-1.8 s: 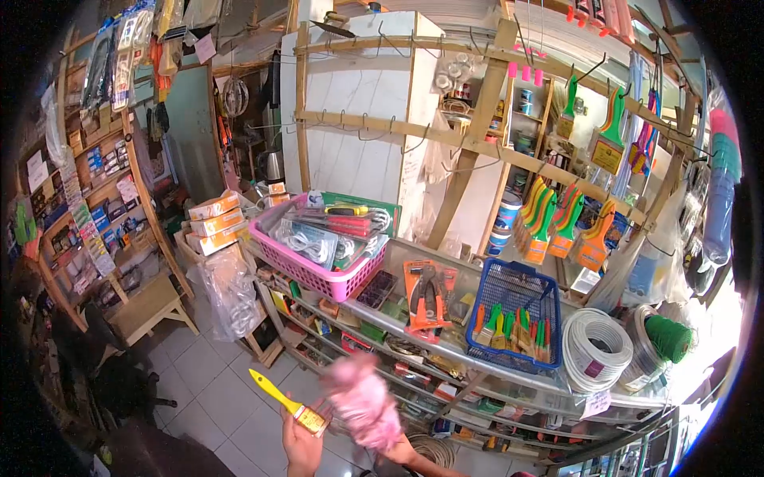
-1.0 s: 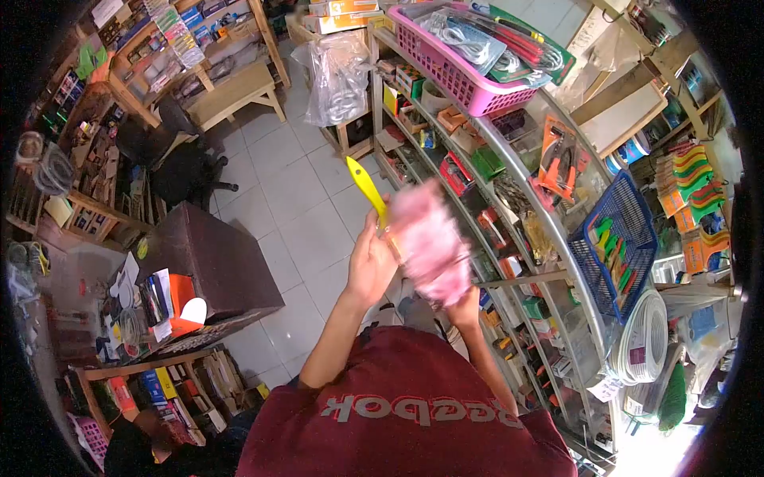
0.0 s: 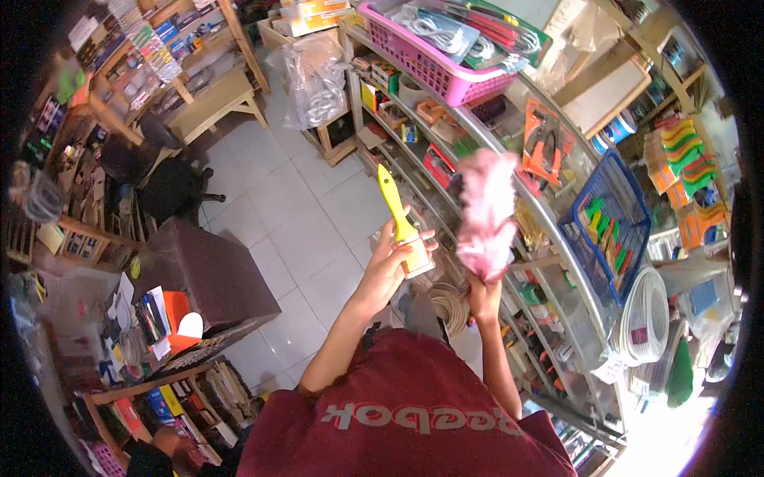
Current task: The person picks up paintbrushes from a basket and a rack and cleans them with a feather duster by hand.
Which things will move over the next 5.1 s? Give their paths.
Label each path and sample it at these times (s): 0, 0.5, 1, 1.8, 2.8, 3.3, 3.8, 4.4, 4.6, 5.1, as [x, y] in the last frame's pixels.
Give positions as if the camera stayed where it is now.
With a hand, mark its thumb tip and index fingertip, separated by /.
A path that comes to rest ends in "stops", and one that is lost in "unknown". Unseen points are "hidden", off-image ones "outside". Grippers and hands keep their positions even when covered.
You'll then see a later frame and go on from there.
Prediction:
pink feather duster: [486, 215] [473, 265] [557, 257] [517, 227] [531, 228] [517, 255] [592, 271] [609, 282] [571, 274] [626, 291]
yellow-handled paintbrush: [402, 223] [468, 206] [521, 261] [515, 298] [510, 245] [558, 212] [599, 251] [618, 255] [639, 245] [629, 249]
left hand: [412, 247]/[408, 213] [469, 260]/[467, 230] [524, 279]/[523, 256] [522, 291]/[522, 278] [510, 263]/[508, 240] [536, 260]/[534, 236] [588, 284]/[595, 252] [605, 276]/[621, 249] [608, 269]/[624, 245] [614, 264]/[629, 241]
right hand: [468, 275]/[468, 263] [492, 306]/[497, 298] [534, 302]/[534, 296] [537, 276]/[536, 264] [531, 278]/[528, 272] [541, 290]/[540, 276] [563, 305]/[565, 293] [579, 311]/[575, 307] [582, 313]/[582, 300] [585, 311]/[584, 300]

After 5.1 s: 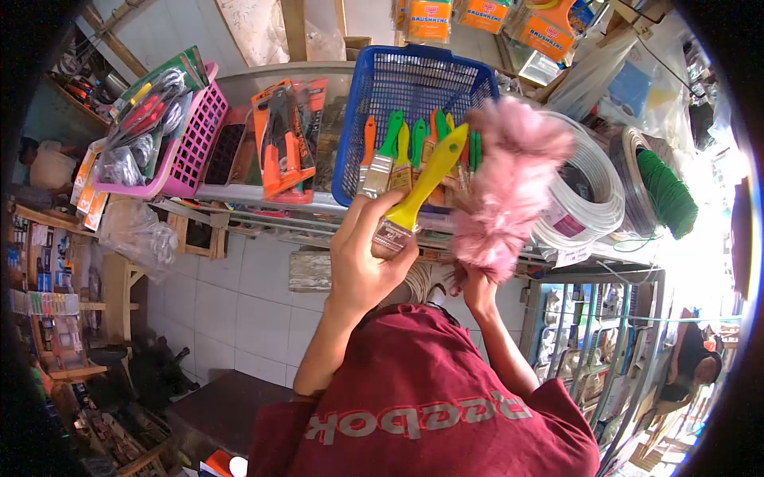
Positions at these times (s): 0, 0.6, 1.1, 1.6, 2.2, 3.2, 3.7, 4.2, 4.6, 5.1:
pink feather duster: [506, 191] [449, 208] [479, 205] [495, 198] [452, 213] [453, 184] [429, 203] [460, 198] [346, 235] [371, 204]
yellow-handled paintbrush: [418, 194] [403, 213] [415, 185] [437, 173] [476, 124] [415, 149] [360, 104] [336, 133] [227, 187] [254, 223]
left hand: [410, 236]/[401, 193] [409, 225]/[409, 186] [414, 219]/[405, 184] [427, 211]/[424, 169] [434, 204]/[432, 167] [414, 193]/[407, 158] [376, 164]/[386, 133] [343, 163]/[358, 120] [250, 235]/[259, 188] [264, 260]/[270, 222]
right hand: [462, 263]/[455, 248] [454, 269]/[447, 251] [458, 264]/[453, 250] [468, 257]/[465, 245] [467, 263]/[460, 251] [434, 248]/[436, 232] [436, 263]/[428, 249] [430, 273]/[422, 262] [394, 275]/[384, 257] [393, 281]/[377, 268]

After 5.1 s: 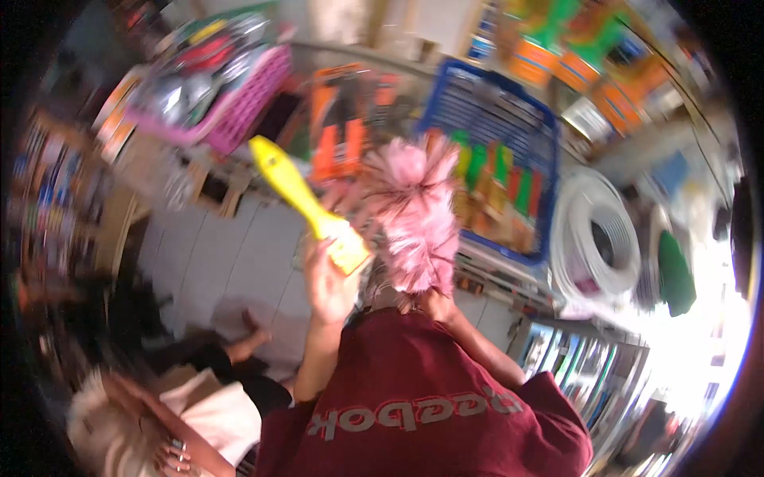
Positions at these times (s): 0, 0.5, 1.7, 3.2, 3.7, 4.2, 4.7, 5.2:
pink feather duster: [414, 215] [462, 268] [406, 290] [383, 256] [412, 218] [399, 207] [374, 241] [359, 266]
yellow-handled paintbrush: [313, 210] [510, 189] [392, 206] [333, 204] [342, 285] [324, 288] [330, 289] [343, 236]
left hand: [315, 251]/[329, 212] [483, 257]/[486, 215] [382, 254]/[405, 213] [345, 284]/[357, 252] [328, 311]/[338, 278] [316, 318]/[326, 284] [340, 306]/[326, 272] [349, 332]/[324, 293]
right hand: [415, 294]/[404, 278] [476, 309]/[468, 301] [458, 314]/[454, 295] [428, 306]/[425, 291] [413, 294]/[405, 290] [401, 286]/[398, 270] [412, 287]/[402, 280] [410, 292]/[404, 278]

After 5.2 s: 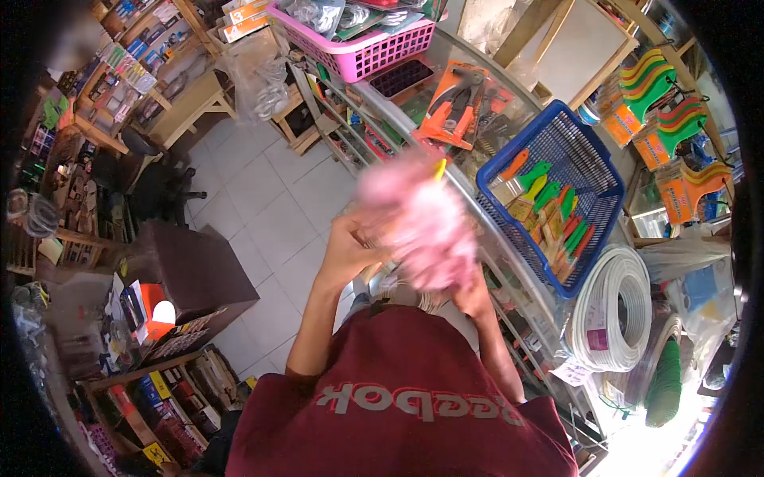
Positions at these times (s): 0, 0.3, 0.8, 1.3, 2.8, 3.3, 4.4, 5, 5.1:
pink feather duster: [420, 222] [412, 229] [453, 195] [399, 220] [422, 235] [427, 232] hidden hidden hidden
yellow-handled paintbrush: [439, 172] [428, 183] [376, 209] [336, 204] [335, 191] [333, 186] hidden hidden hidden
left hand: [400, 254]/[394, 213] [401, 247]/[385, 223] [378, 235]/[373, 216] [344, 214]/[358, 200] [320, 183]/[350, 195] [321, 190]/[336, 172] unknown
right hand: [452, 267]/[452, 253] [449, 269]/[447, 259] [436, 264]/[440, 260] [425, 267]/[424, 263] [424, 296]/[431, 283] [435, 284]/[437, 270] [457, 285]/[454, 281] [478, 285]/[473, 283] [485, 284]/[480, 282]

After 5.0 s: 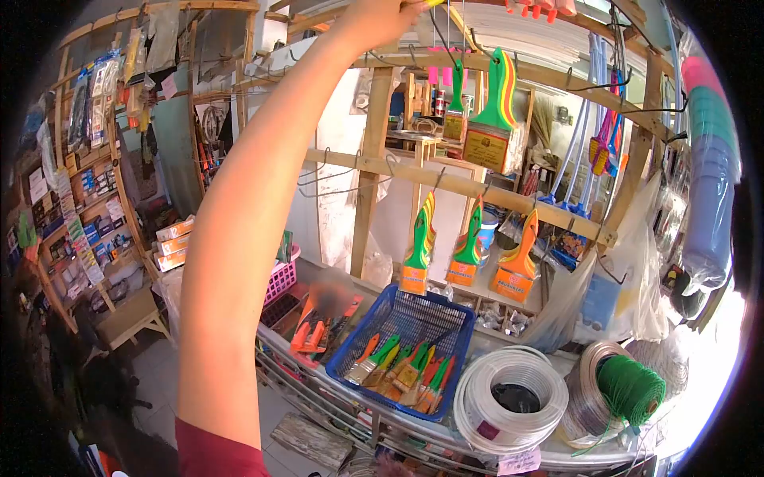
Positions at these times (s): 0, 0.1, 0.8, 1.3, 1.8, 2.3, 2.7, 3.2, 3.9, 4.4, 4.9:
pink feather duster: hidden hidden hidden hidden hidden outside outside [396, 473] [329, 403] [302, 410] [293, 443]
yellow-handled paintbrush: [420, 6] [416, 6] [382, 19] [362, 29] [423, 89] hidden hidden hidden hidden hidden hidden
green-handled paintbrush: [374, 358] [374, 358] [374, 358] [374, 358] [374, 358] [374, 358] [383, 347] [356, 344] [232, 373] [225, 389] [234, 392]
left hand: [414, 6]/outside [424, 6]/[434, 1] [417, 5]/[413, 14] [427, 13]/[428, 14] [442, 65]/[443, 57] [353, 234]/[352, 227] [377, 362]/[376, 350] [347, 342]/[365, 331] [221, 363]/[232, 354] [215, 381]/[223, 372] [233, 389]/[241, 379]
right hand: [377, 443]/[375, 443] [382, 440]/[381, 440] [402, 435]/[400, 437] [405, 435]/[404, 438] [408, 445]/[407, 448] outside outside outside [338, 440]/[338, 432] [325, 437]/[325, 428] [327, 440]/[327, 435]

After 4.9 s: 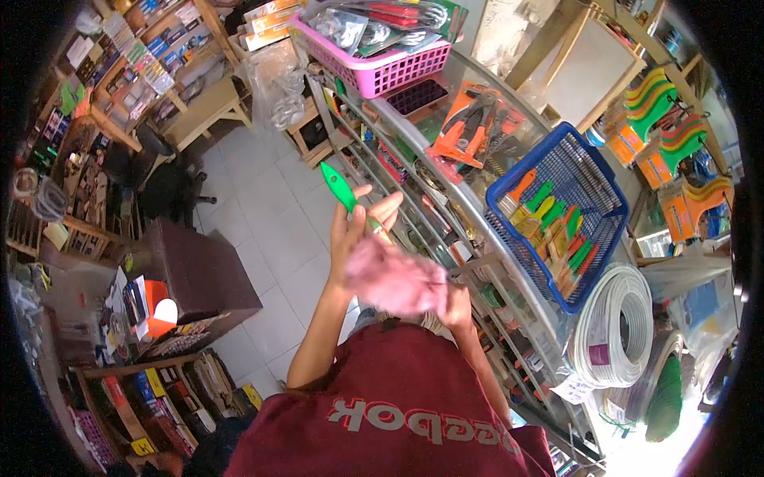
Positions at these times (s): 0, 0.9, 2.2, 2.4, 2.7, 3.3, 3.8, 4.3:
pink feather duster: [396, 279] [517, 292] [565, 316] [553, 292] [557, 269] [565, 271] [566, 267] [542, 279]
green-handled paintbrush: [353, 207] [506, 268] [571, 272] [570, 255] [569, 233] [586, 209] [580, 214] [572, 203]
left hand: [359, 207]/[370, 188] [527, 272]/[534, 256] [591, 286]/[596, 278] [581, 281]/[588, 267] [587, 251]/[589, 244] [615, 201]/[620, 196] [606, 212]/[616, 205] [591, 208]/[602, 202]
right hand: [440, 285]/[441, 279] [482, 329]/[485, 319] [510, 326]/[513, 315] [514, 322]/[515, 311] [515, 313]/[515, 303] [520, 298]/[527, 285] [517, 302]/[525, 290] [508, 313]/[505, 306]

